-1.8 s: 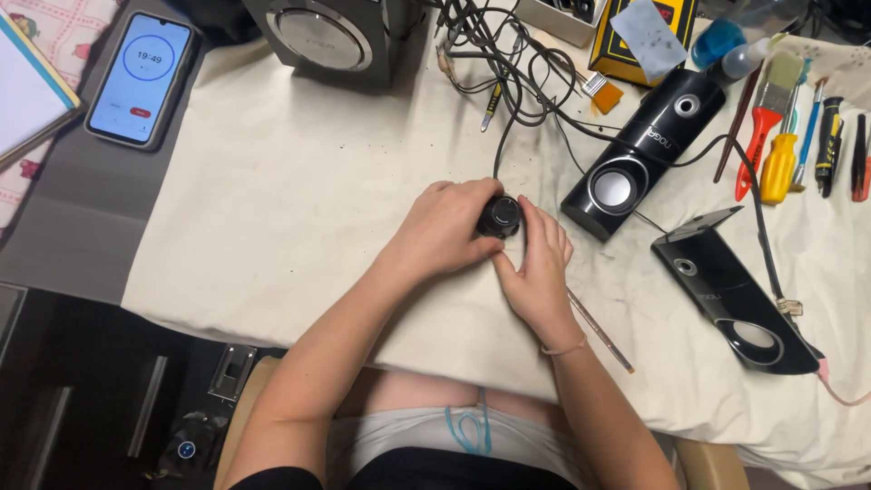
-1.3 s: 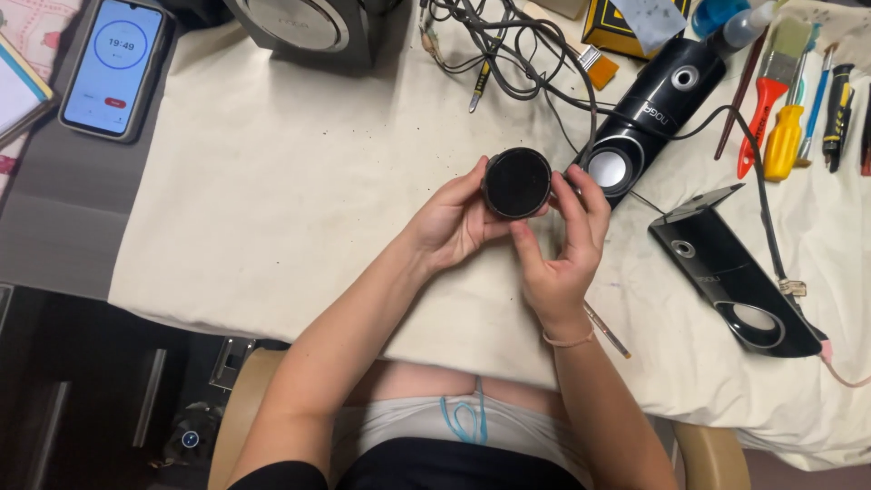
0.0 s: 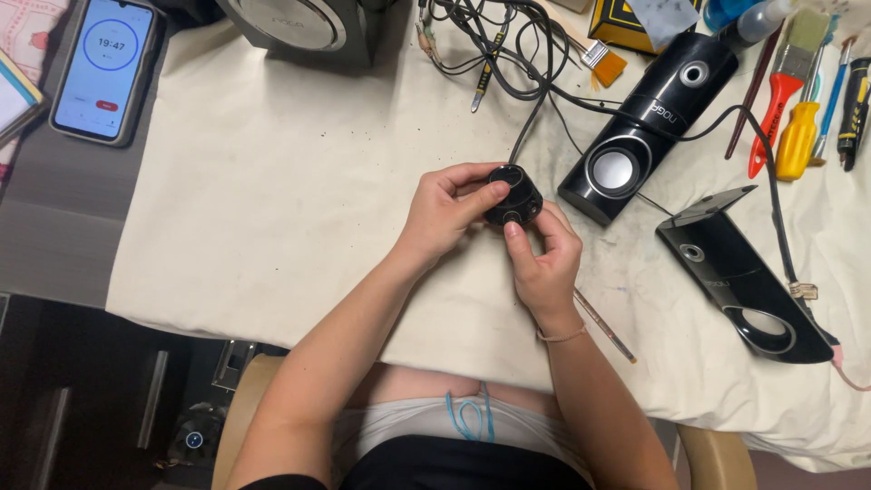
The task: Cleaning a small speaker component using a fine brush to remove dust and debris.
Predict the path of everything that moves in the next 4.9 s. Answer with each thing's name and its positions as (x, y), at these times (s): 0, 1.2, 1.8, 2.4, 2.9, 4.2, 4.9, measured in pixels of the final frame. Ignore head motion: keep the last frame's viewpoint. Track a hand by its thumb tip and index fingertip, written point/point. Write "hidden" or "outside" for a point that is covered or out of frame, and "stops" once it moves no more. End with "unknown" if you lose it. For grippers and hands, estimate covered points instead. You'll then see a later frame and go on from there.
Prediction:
round black wired volume controller: (513, 196) (493, 204) (470, 146) (452, 121) (443, 138) stops
fine brush with clear pink handle: (600, 321) (591, 313) (603, 192) (534, 160) (526, 143) (526, 143) (529, 150)
left hand: (507, 187)/(506, 166) (486, 172)/(489, 184) (470, 118)/(490, 122) (437, 97)/(472, 87) (421, 89)/(461, 93) (414, 98)/(456, 101) (418, 97)/(461, 103)
right hand: (512, 219)/(508, 215) (596, 333)/(607, 313) (589, 185)/(606, 182) (512, 126)/(516, 117) (480, 124)/(483, 119) (482, 117)/(484, 120) (483, 122)/(487, 125)

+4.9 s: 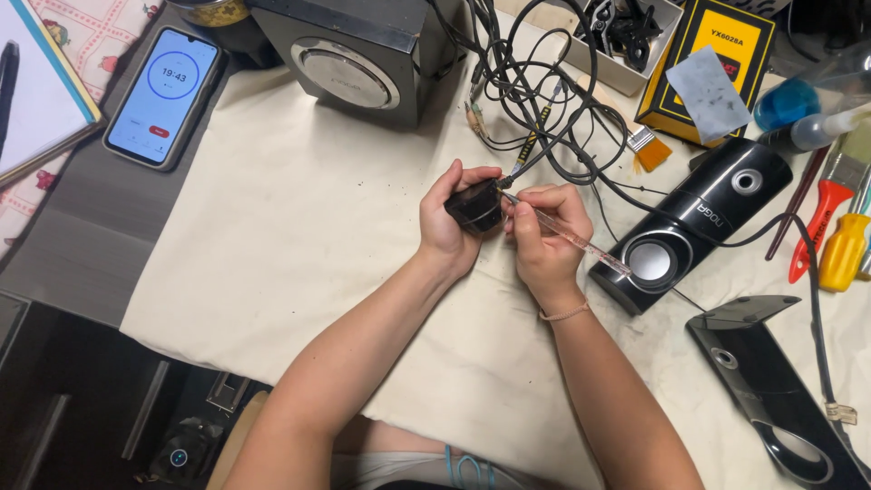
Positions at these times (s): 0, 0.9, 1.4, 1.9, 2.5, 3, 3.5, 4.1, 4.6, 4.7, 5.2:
round black wired volume controller: (476, 207) (479, 207) (481, 206) (484, 206) (487, 205) (495, 199) stops
fine brush with clear pink handle: (566, 234) (571, 235) (575, 236) (569, 236) (578, 226) (577, 230) (561, 245) (546, 251) (543, 257) (547, 251) (537, 254)
right hand: (522, 198)/(525, 201) (526, 202)/(530, 208) (527, 205)/(533, 214) (516, 207)/(525, 215) (532, 191)/(533, 195) (537, 192)/(539, 196) (524, 204)/(524, 207) (515, 207)/(518, 208) (513, 213)/(514, 214) (519, 209)/(521, 208) (505, 210)/(509, 212)

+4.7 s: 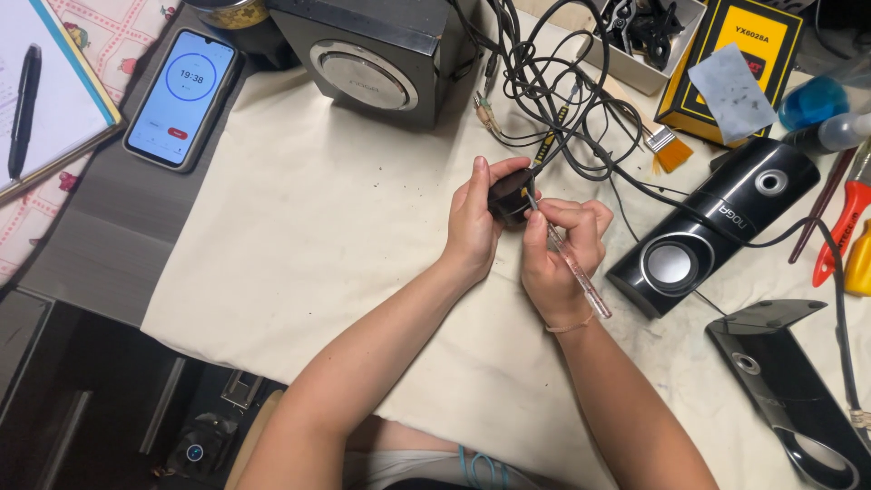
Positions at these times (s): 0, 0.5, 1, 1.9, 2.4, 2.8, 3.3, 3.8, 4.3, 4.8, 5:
round black wired volume controller: (512, 197) (510, 199) (509, 199) (541, 206) (539, 210) (537, 211) (537, 212) (543, 212) (539, 211) stops
fine brush with clear pink handle: (566, 255) (556, 257) (576, 244) (611, 267) (624, 264) (623, 268) (604, 275) (620, 259) (602, 265) (613, 255) (605, 262)
left hand: (479, 158)/(526, 163) (474, 159)/(522, 160) (479, 160)/(525, 162) (560, 229)/(551, 170) (556, 230)/(554, 177) (553, 230)/(553, 179) (552, 231)/(555, 179) (553, 231)/(558, 181) (554, 229)/(554, 178) stops
right hand: (538, 212)/(540, 211) (524, 213)/(528, 215) (550, 204)/(551, 205) (582, 212)/(587, 218) (584, 216)/(582, 218) (579, 220)/(577, 222) (559, 229)/(560, 238) (578, 214)/(577, 216) (556, 217)/(559, 224) (567, 212)/(569, 217) (558, 217)/(561, 224)

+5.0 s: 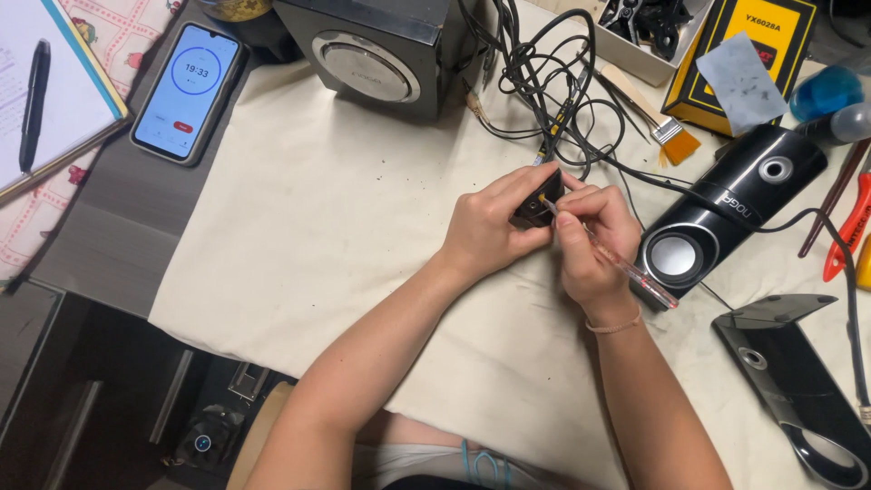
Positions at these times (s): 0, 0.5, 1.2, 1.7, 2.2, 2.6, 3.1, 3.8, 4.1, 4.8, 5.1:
fine brush with clear pink handle: (610, 253) (601, 257) (602, 257) (621, 267) (632, 257) (617, 262) (603, 260) (626, 245) (654, 238) (633, 246) (631, 242)
left hand: (564, 225)/(558, 167) (558, 220)/(551, 163) (559, 221)/(553, 164) (564, 226)/(551, 166) (565, 226)/(550, 169) (567, 235)/(543, 177) (565, 237)/(535, 180) (550, 229)/(529, 184) (572, 225)/(556, 174) (569, 227)/(554, 180) (570, 230)/(555, 172)
right hand: (562, 208)/(565, 215) (557, 213)/(556, 220) (554, 214)/(557, 219) (569, 222)/(570, 229) (579, 210)/(579, 216) (566, 217)/(567, 224) (562, 212)/(563, 216) (590, 197)/(592, 204) (607, 195)/(609, 202) (596, 196)/(596, 200) (598, 191)/(598, 197)

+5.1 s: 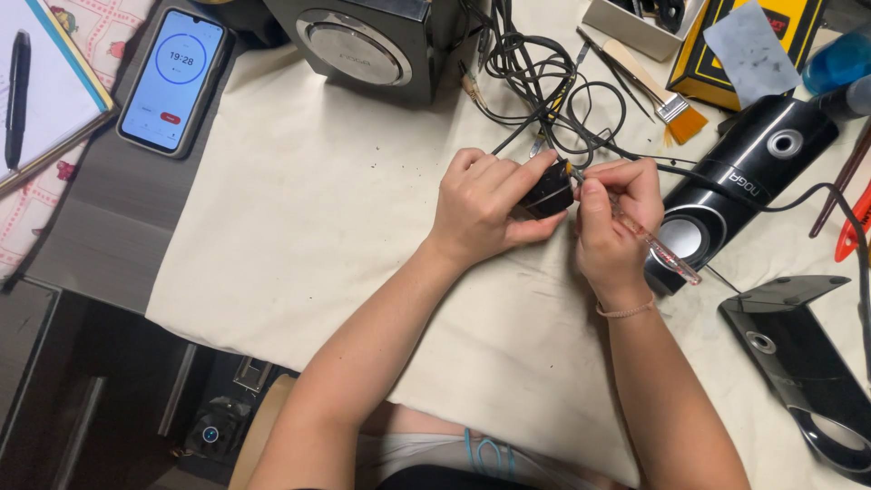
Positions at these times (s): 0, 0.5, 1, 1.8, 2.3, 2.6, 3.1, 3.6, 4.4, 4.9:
round black wired volume controller: (547, 188) (541, 179) (533, 178) (527, 179) (536, 179) (540, 180) (541, 177) (549, 177) (546, 167) (547, 166)
fine brush with clear pink handle: (633, 226) (620, 234) (592, 241) (605, 226) (619, 225) (629, 221) (640, 217) (646, 214) stops
left hand: (569, 215)/(553, 155) (563, 205)/(540, 155) (558, 200)/(530, 158) (557, 196)/(524, 156) (557, 205)/(528, 167) (559, 205)/(530, 175) (561, 204)/(529, 179) (563, 202)/(554, 150) (559, 194)/(546, 140) (559, 193)/(542, 137)
right hand: (598, 173)/(599, 179) (577, 187)/(579, 194) (545, 200)/(548, 203) (563, 185)/(564, 185) (568, 186)/(572, 186) (586, 178)/(590, 177) (598, 175)/(604, 178) (598, 174)/(602, 175) (595, 174)/(597, 173) (605, 170)/(603, 171)

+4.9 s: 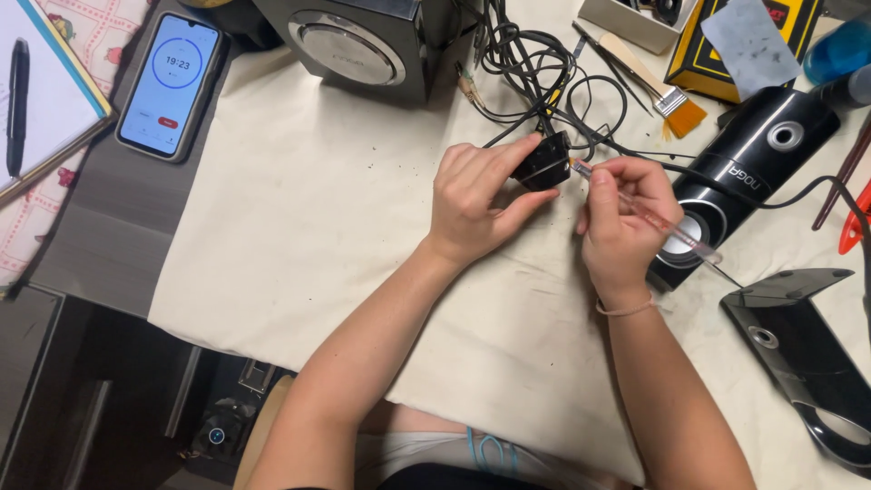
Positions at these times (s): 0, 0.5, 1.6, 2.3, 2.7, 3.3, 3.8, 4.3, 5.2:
round black wired volume controller: (543, 162) (527, 167) (519, 170) (519, 173) (517, 172) (513, 166) (516, 168) (525, 172) (525, 170)
fine brush with clear pink handle: (646, 212) (608, 232) (614, 226) (597, 230) (598, 225) (598, 206) (573, 216) (619, 211) (615, 216)
left hand: (556, 190)/(537, 134) (543, 188)/(508, 154) (528, 196)/(516, 155) (525, 197)/(519, 161) (524, 193)/(518, 166) (526, 187)/(504, 152) (530, 192)/(528, 131) (547, 192)/(539, 142) (545, 196)/(536, 140)
right hand: (602, 165)/(600, 166) (557, 189)/(559, 189) (569, 184)/(570, 182) (546, 193)/(549, 191) (545, 194)/(548, 192) (557, 171)/(554, 163) (548, 180)/(547, 157) (562, 177)/(553, 177) (549, 189)/(541, 188)

